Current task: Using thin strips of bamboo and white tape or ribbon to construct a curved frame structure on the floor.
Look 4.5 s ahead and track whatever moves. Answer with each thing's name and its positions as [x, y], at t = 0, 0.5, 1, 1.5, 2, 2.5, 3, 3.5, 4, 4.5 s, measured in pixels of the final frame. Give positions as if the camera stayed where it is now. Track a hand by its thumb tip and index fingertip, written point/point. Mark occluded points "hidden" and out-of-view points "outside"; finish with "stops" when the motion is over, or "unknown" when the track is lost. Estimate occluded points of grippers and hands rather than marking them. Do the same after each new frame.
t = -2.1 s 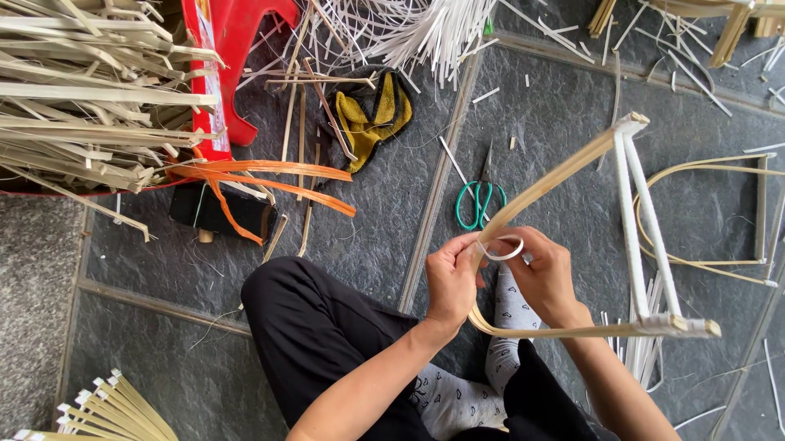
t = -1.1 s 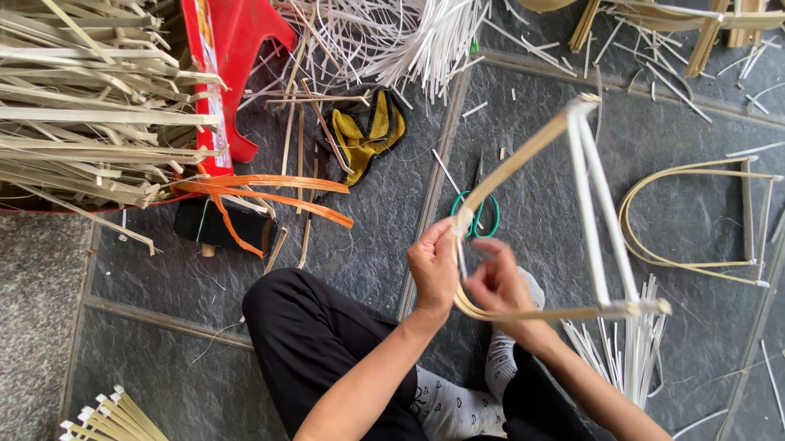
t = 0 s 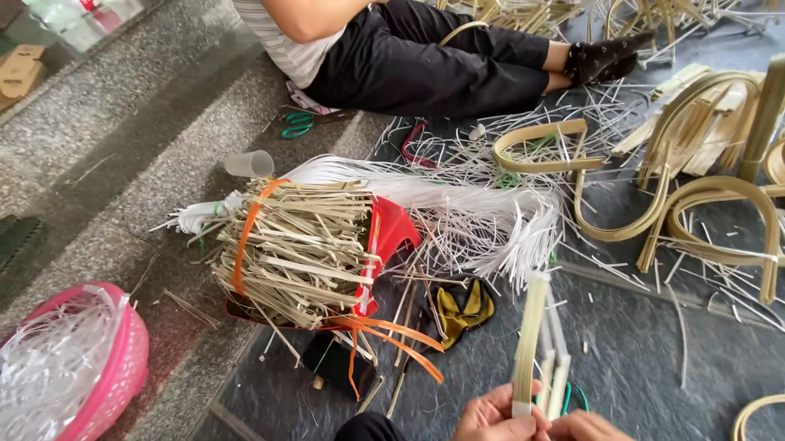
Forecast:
U-shaped bamboo frame with white crossbars: [537, 349] [528, 350] [502, 328] [466, 301] [471, 298] [481, 310] [511, 411] [537, 401] [530, 393] [526, 403]
green-handled scissors: [574, 397] [574, 397] [574, 397] [539, 382] outside outside [591, 423] stops
short white binding strip: [522, 409] [523, 427] outside [528, 371] [548, 363] hidden hidden hidden hidden hidden
left hand: [525, 413]/[535, 382] [524, 420]/[525, 414] [507, 411]/[506, 402] [482, 388]/[482, 369] [498, 394]/[499, 381] [506, 406]/[508, 388] [491, 396]/[506, 387] outside outside outside

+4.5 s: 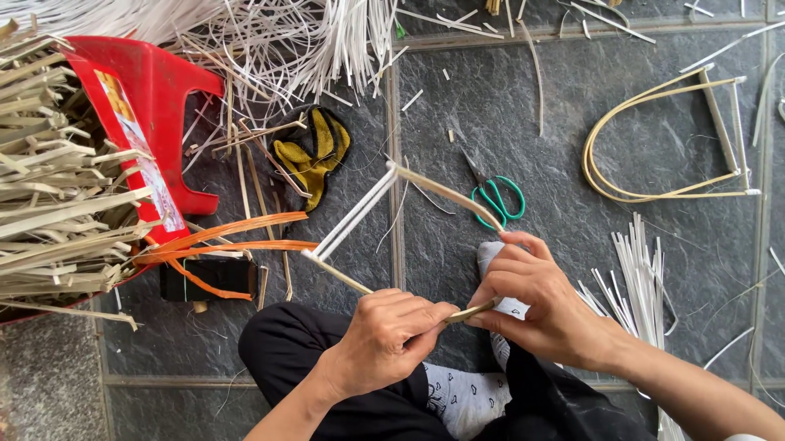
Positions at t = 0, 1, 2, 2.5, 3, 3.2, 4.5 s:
U-shaped bamboo frame with white crossbars: [411, 243] [449, 248] [439, 219] [437, 218] [439, 236] [434, 236] [426, 236]
long white binding strip: hidden hidden hidden [660, 256] [544, 302] [515, 289] [542, 341]
left hand: [442, 326]/[455, 314] [442, 307]/[454, 286] [408, 269]/[416, 245] [406, 268]/[414, 242] [440, 286]/[449, 273] [441, 286]/[445, 279] [442, 265]/[453, 266]
right hand: [475, 324]/[481, 313] [600, 252]/[600, 230] [675, 244]/[678, 235] [663, 265]/[663, 258] [479, 282]/[475, 279] [472, 289]/[469, 284] [478, 283]/[460, 281]

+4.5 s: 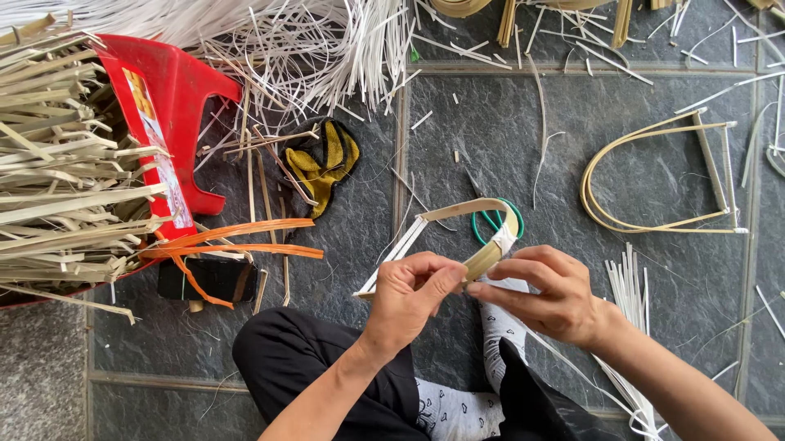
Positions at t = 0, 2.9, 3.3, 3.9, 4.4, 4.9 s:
U-shaped bamboo frame with white crossbars: [442, 243] [456, 195] [420, 245] [419, 248] stops
long white binding strip: [552, 349] [426, 149] [434, 287] [441, 324] [428, 308] [446, 323]
right hand: [490, 292]/[474, 288] [455, 246]/[446, 238] [465, 275]/[460, 266] [464, 296]/[459, 288] [453, 287]/[453, 266] [458, 286]/[454, 272]

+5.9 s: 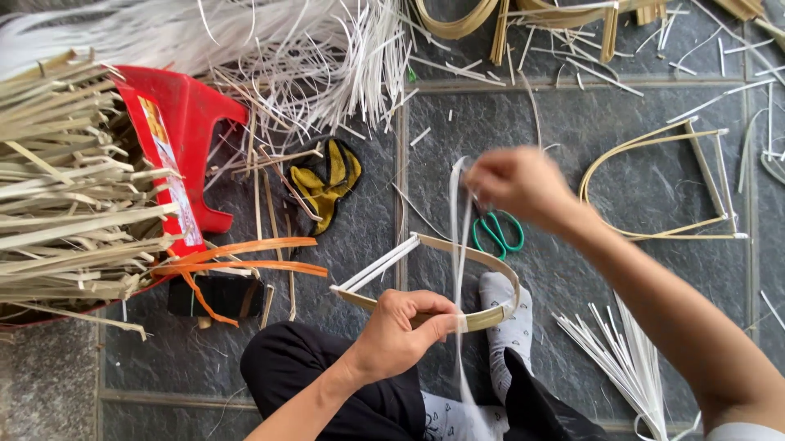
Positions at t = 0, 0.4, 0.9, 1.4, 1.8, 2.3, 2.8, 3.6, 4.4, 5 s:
U-shaped bamboo frame with white crossbars: [435, 282] [416, 265] [408, 267] [418, 272] [413, 262] [409, 267] [412, 274] [434, 263] [430, 262] [374, 236]
long white binding strip: [459, 251] [440, 202] [428, 305] [434, 300] [501, 159] [432, 336] [423, 310] [618, 262] [505, 381] [500, 240]
left hand: [458, 324]/[460, 324] [438, 282]/[441, 295] [447, 304]/[462, 300] [458, 323]/[465, 309] [437, 281]/[440, 287] [448, 302]/[462, 288] [455, 341]/[460, 314] [455, 344]/[458, 345] [450, 270]/[449, 259] [418, 296]/[426, 291]
right hand: [471, 177]/[473, 184] [454, 299]/[448, 294] [450, 280]/[453, 269] [453, 280]/[472, 294] [476, 246]/[491, 243] [456, 289]/[458, 277] [456, 281]/[464, 286] [472, 342]/[465, 344] [464, 263]/[460, 257] [568, 193]/[570, 189]

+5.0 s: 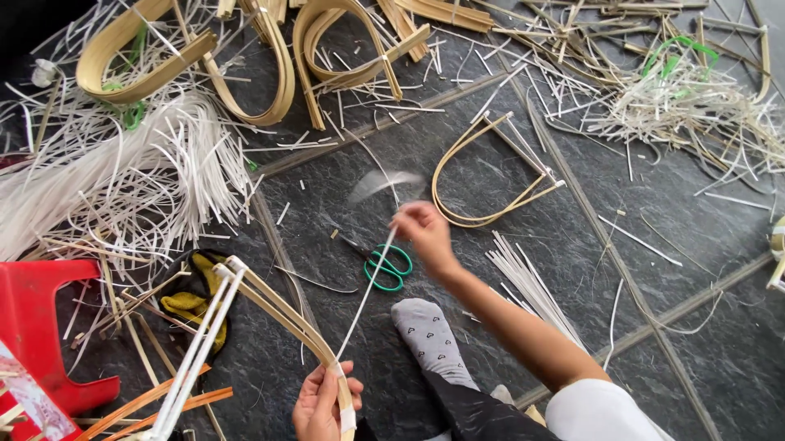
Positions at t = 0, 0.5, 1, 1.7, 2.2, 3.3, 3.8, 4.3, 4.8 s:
U-shaped bamboo frame with white crossbars: [258, 343] [254, 355] [284, 346] [295, 343] [323, 338] [378, 319] [392, 306] [372, 295] [312, 260]
long white binding strip: [372, 282] [397, 277] [341, 324] [332, 316] [294, 319] [362, 289] [362, 340] [375, 292] [333, 383]
left hand: [330, 375]/[337, 364] [318, 402]/[326, 387] [322, 373]/[330, 357] [319, 373]/[325, 357] [330, 368]/[340, 362] [332, 366]/[340, 354] [333, 366]/[342, 351] [318, 360]/[327, 347] [274, 333]/[276, 318]
right hand: [399, 218]/[399, 213] [466, 179]/[464, 164] [325, 340]/[317, 336] [323, 348]/[318, 338] [337, 359]/[331, 355] [340, 365]/[338, 355] [339, 357]/[336, 348] [341, 376]/[326, 319] [388, 425]/[370, 409]

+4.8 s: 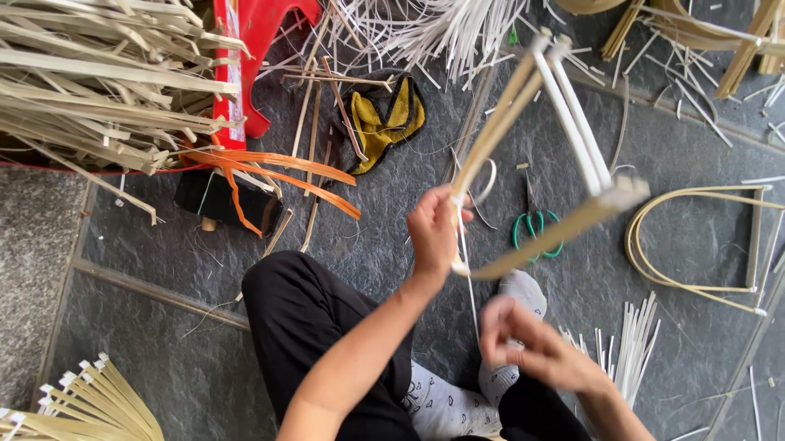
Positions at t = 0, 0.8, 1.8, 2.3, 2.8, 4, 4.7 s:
U-shaped bamboo frame with white crossbars: [540, 172] [535, 124] [483, 166] [402, 121] [395, 150] [503, 280] [508, 269]
green-handled scissors: [535, 227] [535, 227] [535, 227] [526, 229] [497, 307] [572, 264] [572, 264]
long white binding strip: [470, 282] [450, 253] [478, 326] [483, 288] [485, 289] [484, 255] [484, 255]
left hand: [450, 198]/[459, 189] [445, 142]/[452, 119] [479, 263]/[482, 256] [440, 240]/[437, 206] [464, 262]/[462, 250] [478, 332]/[503, 324] [441, 269]/[449, 235]
right hand: [497, 356]/[487, 329] [519, 311]/[517, 281] [516, 347]/[548, 378] [534, 249]/[546, 224] [477, 312]/[492, 300] [520, 254]/[511, 248] [548, 278]/[536, 291]

